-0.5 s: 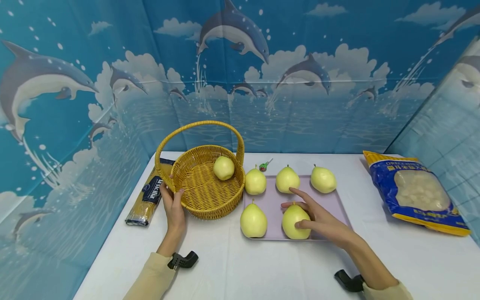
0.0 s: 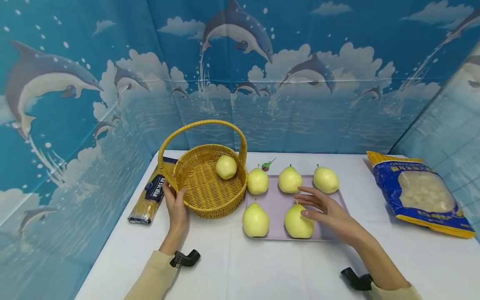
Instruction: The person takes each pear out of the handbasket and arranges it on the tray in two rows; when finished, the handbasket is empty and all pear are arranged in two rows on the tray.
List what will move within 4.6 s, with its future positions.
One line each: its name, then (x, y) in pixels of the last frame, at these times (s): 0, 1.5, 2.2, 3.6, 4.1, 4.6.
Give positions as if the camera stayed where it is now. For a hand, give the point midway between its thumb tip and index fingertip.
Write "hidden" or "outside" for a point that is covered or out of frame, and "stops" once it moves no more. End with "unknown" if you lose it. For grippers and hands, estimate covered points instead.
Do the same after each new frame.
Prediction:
yellow-green pear: (227, 167) (227, 167) (223, 168) (219, 184) (237, 176) (279, 187)
right hand: (307, 199) (232, 165) (226, 170) (224, 179) (241, 174) (282, 182)

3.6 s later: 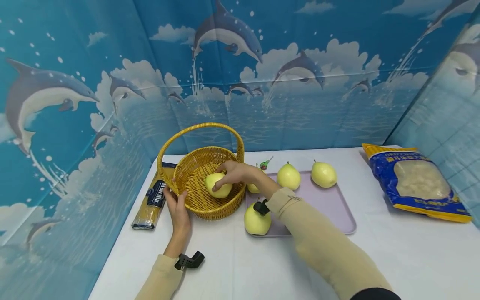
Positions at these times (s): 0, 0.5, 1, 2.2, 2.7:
yellow-green pear: (218, 185) (235, 176) (276, 184) (340, 215) (341, 215)
right hand: (222, 180) (238, 174) (279, 180) (346, 209) (343, 203)

